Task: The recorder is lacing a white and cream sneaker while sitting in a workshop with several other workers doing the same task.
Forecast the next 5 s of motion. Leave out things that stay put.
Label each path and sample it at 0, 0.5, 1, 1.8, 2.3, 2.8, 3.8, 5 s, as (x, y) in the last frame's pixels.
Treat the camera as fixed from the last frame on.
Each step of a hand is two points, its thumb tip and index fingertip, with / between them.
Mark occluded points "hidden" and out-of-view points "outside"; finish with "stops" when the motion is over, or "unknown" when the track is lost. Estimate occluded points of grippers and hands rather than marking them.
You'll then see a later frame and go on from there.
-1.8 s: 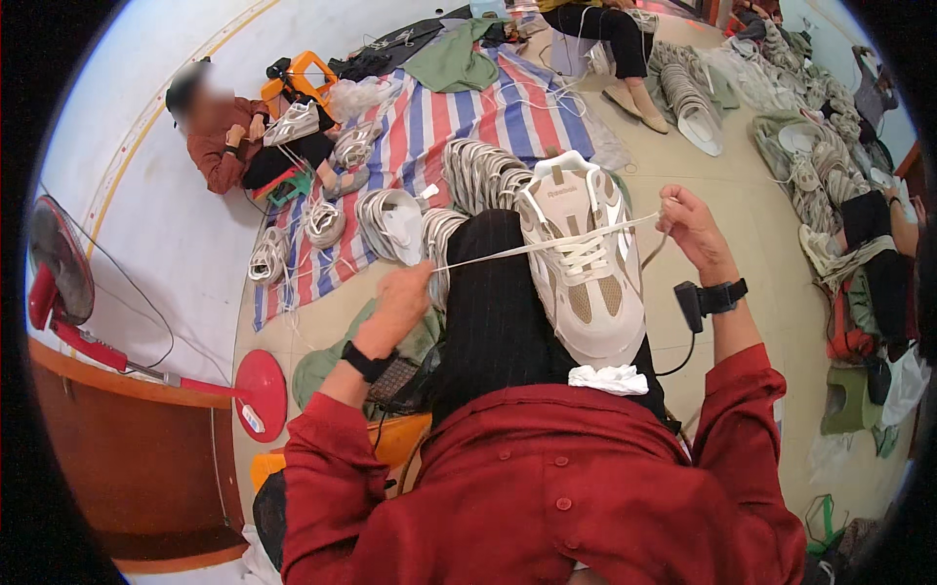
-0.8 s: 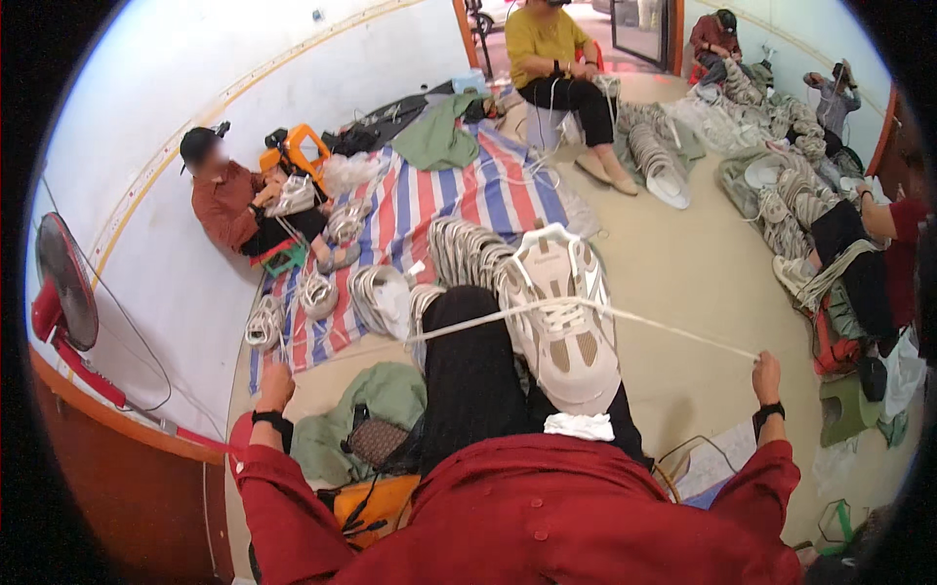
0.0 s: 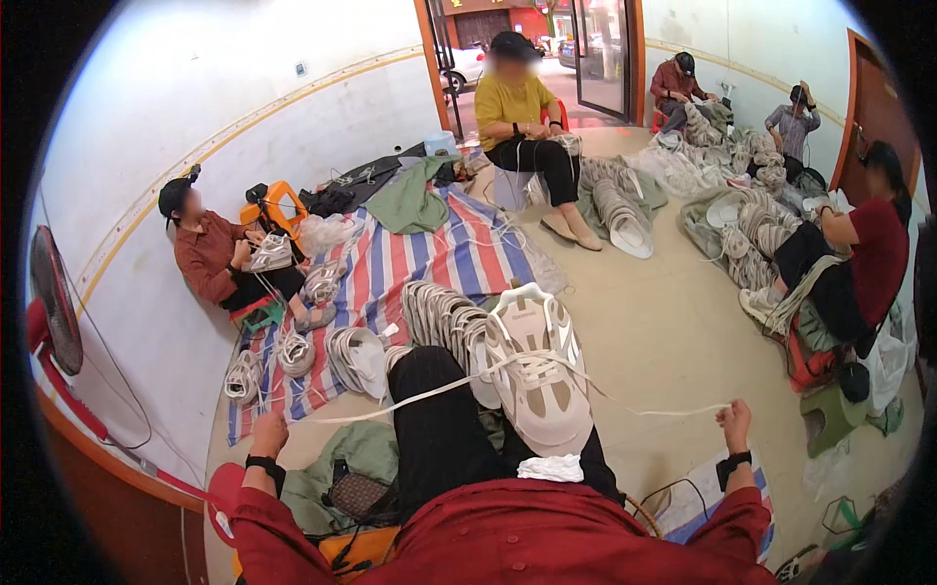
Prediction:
left hand: (280, 426)/(279, 427) (408, 353)/(413, 346) (509, 354)/(510, 353) (518, 361)/(523, 357) (536, 399)/(551, 394) (510, 370)/(517, 362) (506, 357)/(508, 351) (497, 362)/(506, 348)
right hand: (726, 410)/(726, 409) (588, 346)/(585, 342) (574, 345)/(571, 338) (580, 355)/(578, 343) (558, 384)/(549, 372) (584, 340)/(579, 331) (571, 338)/(565, 328) (576, 340)/(567, 331)

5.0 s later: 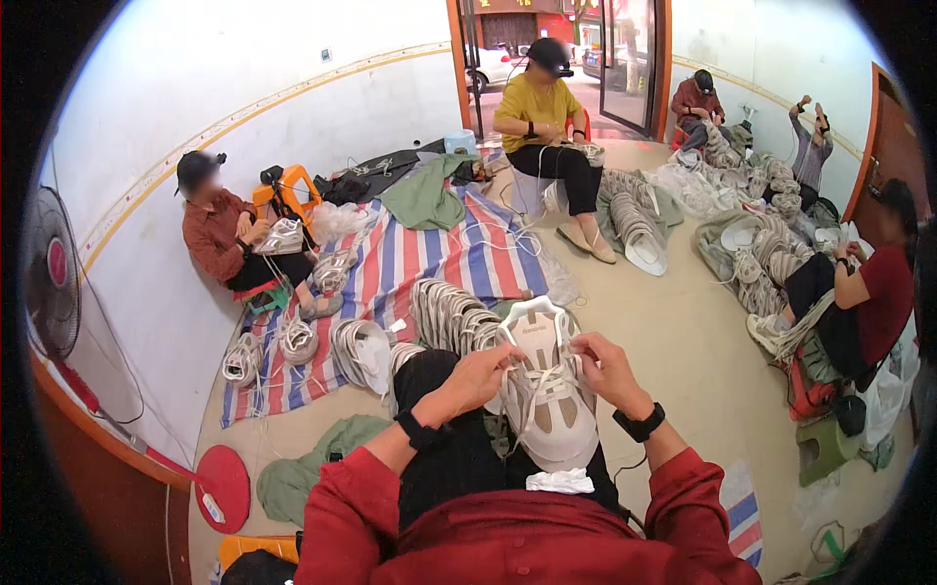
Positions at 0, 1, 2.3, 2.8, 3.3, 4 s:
left hand: (504, 372)/(514, 358) (518, 372)/(520, 371) (527, 365)/(527, 361) (571, 424)/(566, 420) (584, 439)/(580, 434) (626, 537)/(620, 534)
right hand: (585, 355)/(577, 345) (572, 362)/(571, 362) (563, 361)/(564, 359) (528, 348)/(537, 355) (365, 519)/(359, 500) (578, 390)/(579, 374)

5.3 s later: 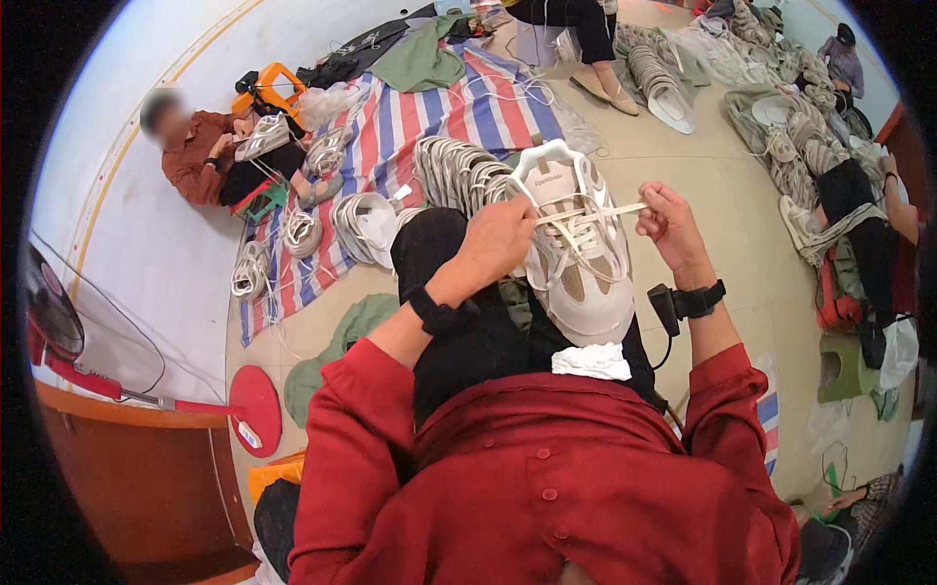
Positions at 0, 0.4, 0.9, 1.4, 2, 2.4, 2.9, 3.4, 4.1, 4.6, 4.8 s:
left hand: (531, 221)/(527, 218) (459, 230)/(455, 228) (378, 222)/(377, 221) (528, 252)/(522, 243) (539, 218)/(537, 214) (539, 228)/(541, 223) (537, 220)/(537, 214) (533, 218)/(537, 212) (548, 215)/(550, 201) (521, 214)/(517, 204) (526, 228)/(520, 223)
right hand: (649, 188)/(643, 193) (622, 195)/(615, 199) (607, 223)/(599, 208) (612, 220)/(616, 214) (629, 209)/(625, 215) (686, 203)/(678, 191) (735, 152)/(727, 142) (805, 132)/(793, 122) (764, 102)/(767, 113) (610, 174)/(606, 170) (594, 198)/(594, 193)

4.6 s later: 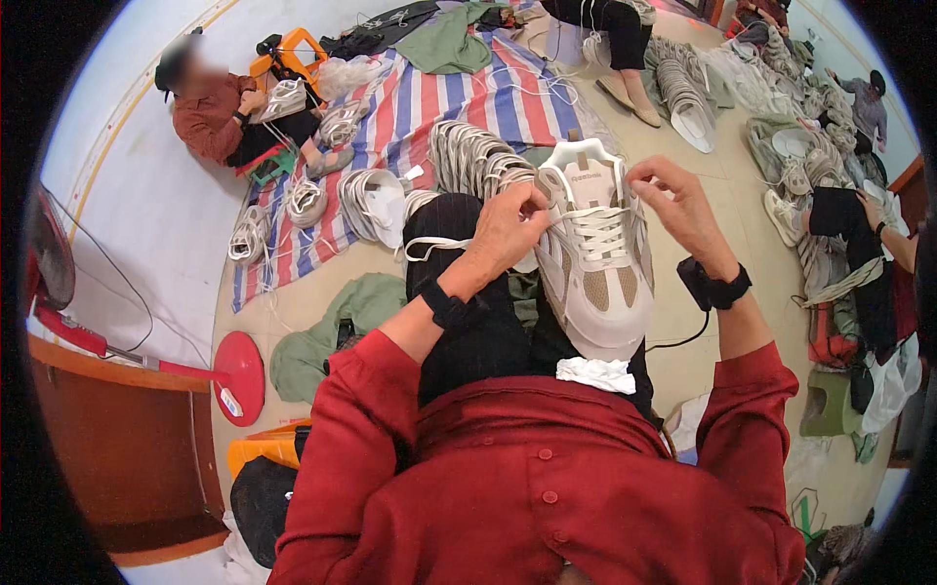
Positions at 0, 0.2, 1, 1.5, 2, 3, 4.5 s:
white and cream sneaker: (596, 249) (596, 249) (593, 249) (589, 249) (587, 250) (632, 323) (593, 249)
cream shoelace: (597, 227) (594, 227) (592, 226) (591, 225) (588, 226) (636, 333) (604, 222)
left hand: (543, 212)/(540, 202) (546, 226)/(540, 220) (516, 218)/(519, 234) (489, 210)/(484, 219) (438, 216)/(434, 237) (559, 578)/(533, 563) (646, 263)/(633, 268)
right hand: (639, 185)/(635, 180) (620, 206)/(620, 201) (625, 215)/(623, 215) (638, 204)/(640, 206) (633, 223)/(632, 226) (600, 475)/(576, 457) (658, 251)/(648, 239)

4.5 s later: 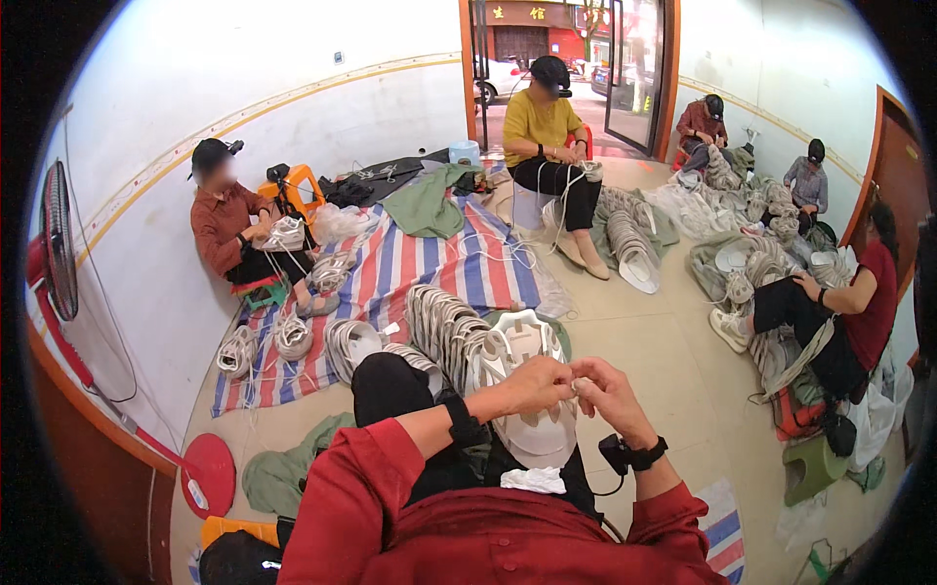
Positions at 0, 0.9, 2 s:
white and cream sneaker: (529, 386) (538, 381) (587, 381)
cream shoelace: (536, 366) (551, 377) (603, 377)
left hand: (571, 392)/(562, 398) (576, 413)/(571, 414) (618, 418)/(615, 416)
right hand: (579, 382)/(571, 374) (582, 411)/(583, 421) (620, 415)/(618, 424)

